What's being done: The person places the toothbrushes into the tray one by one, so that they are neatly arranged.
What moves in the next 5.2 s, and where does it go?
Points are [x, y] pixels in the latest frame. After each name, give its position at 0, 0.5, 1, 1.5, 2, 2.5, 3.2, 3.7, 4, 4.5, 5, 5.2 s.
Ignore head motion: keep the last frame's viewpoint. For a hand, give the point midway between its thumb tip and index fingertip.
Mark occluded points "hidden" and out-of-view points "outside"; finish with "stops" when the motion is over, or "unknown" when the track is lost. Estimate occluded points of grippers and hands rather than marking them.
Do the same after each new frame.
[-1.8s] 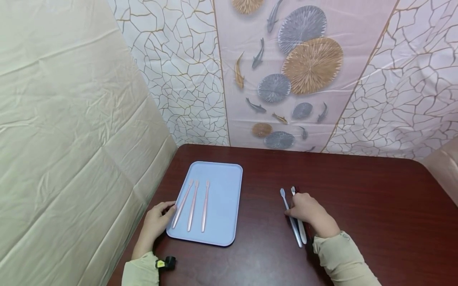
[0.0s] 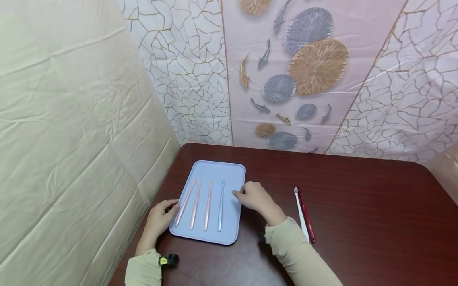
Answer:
white toothbrush: [301, 214] [301, 214] [299, 216] [298, 216] [284, 210] [237, 205] [231, 206] stops
right hand: [243, 196] [298, 206] [303, 214] [303, 213] [286, 207] [244, 202] [237, 202] [260, 193] [307, 202] [312, 212] [310, 213] [308, 214]

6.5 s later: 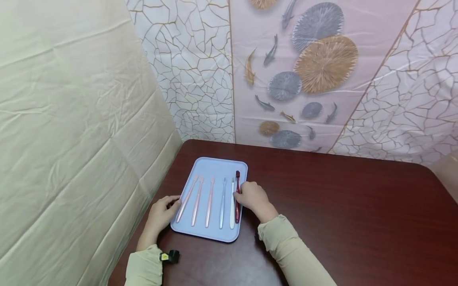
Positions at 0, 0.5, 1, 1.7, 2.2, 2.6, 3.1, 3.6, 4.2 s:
right hand: [243, 195] [242, 199] [242, 200] [250, 209] [258, 212] [263, 212] [270, 214] [273, 216] [273, 216]

